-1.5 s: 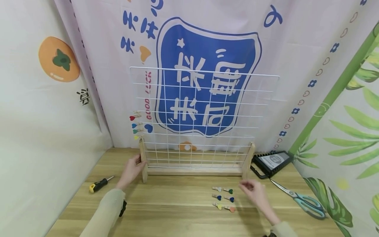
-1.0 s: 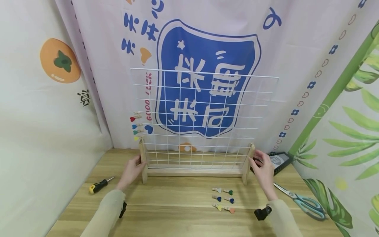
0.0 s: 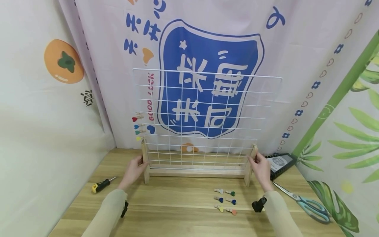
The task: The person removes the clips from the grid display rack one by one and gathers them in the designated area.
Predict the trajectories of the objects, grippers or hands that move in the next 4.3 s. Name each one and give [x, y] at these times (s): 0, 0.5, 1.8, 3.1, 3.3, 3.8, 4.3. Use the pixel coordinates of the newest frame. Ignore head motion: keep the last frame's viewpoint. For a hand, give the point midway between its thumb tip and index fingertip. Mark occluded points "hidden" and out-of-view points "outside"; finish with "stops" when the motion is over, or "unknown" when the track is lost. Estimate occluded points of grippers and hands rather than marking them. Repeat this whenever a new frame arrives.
white heart wooden clip: [140, 117] [140, 117] [140, 117] [137, 115] [134, 114] [127, 117] [150, 139]
left hand: [143, 159] [143, 158] [127, 115] [127, 113] [123, 113] [117, 118] [140, 141]

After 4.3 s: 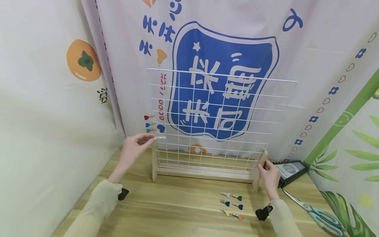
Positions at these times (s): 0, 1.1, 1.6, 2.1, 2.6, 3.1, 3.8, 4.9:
white heart wooden clip: [160, 138] [186, 184] [187, 188] stops
left hand: [151, 138] [178, 182] [181, 186] [179, 189] [178, 189] [168, 170] [139, 134] [141, 117]

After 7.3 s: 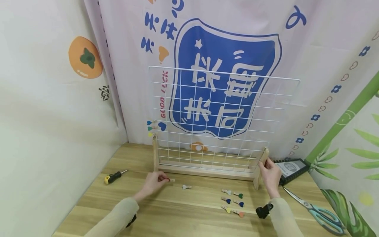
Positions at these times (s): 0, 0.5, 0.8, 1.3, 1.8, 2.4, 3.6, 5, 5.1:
red heart wooden clip: [170, 180] [175, 185] stops
blue heart wooden clip: [151, 122] [151, 122] [151, 122] [151, 122] [151, 122] [151, 122] [151, 122] [177, 175] [180, 182]
left hand: [163, 180] [168, 182] [168, 185] [168, 185] [167, 185] [147, 146] [143, 123] [168, 176] [172, 182]

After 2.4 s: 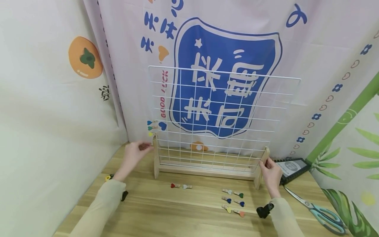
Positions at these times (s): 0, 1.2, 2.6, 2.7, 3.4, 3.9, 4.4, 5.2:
blue heart wooden clip: [151, 122] [151, 122] [177, 175] [180, 182] [187, 195] stops
left hand: [147, 146] [143, 123] [169, 175] [172, 182] [179, 195] [179, 196] [168, 173] [143, 128]

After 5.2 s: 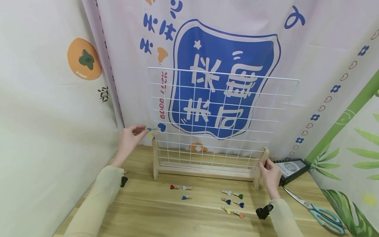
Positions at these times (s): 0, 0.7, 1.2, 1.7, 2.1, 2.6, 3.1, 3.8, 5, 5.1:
teal heart wooden clip: [152, 129] [151, 129] [146, 127] [149, 142] [162, 164] [171, 188] [174, 195] stops
left hand: [142, 129] [143, 129] [138, 127] [141, 143] [154, 165] [163, 187] [167, 195] [165, 191] [144, 136] [144, 136]

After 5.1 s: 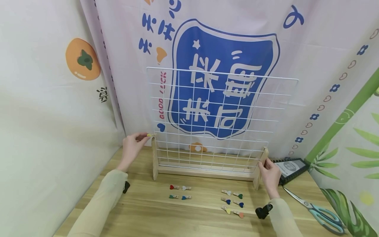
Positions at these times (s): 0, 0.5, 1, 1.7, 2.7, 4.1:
yellow heart wooden clip: [151, 135] [149, 135] [147, 139] [171, 175] [186, 205] [187, 206]
left hand: [143, 136] [142, 136] [139, 141] [162, 175] [178, 205] [178, 207]

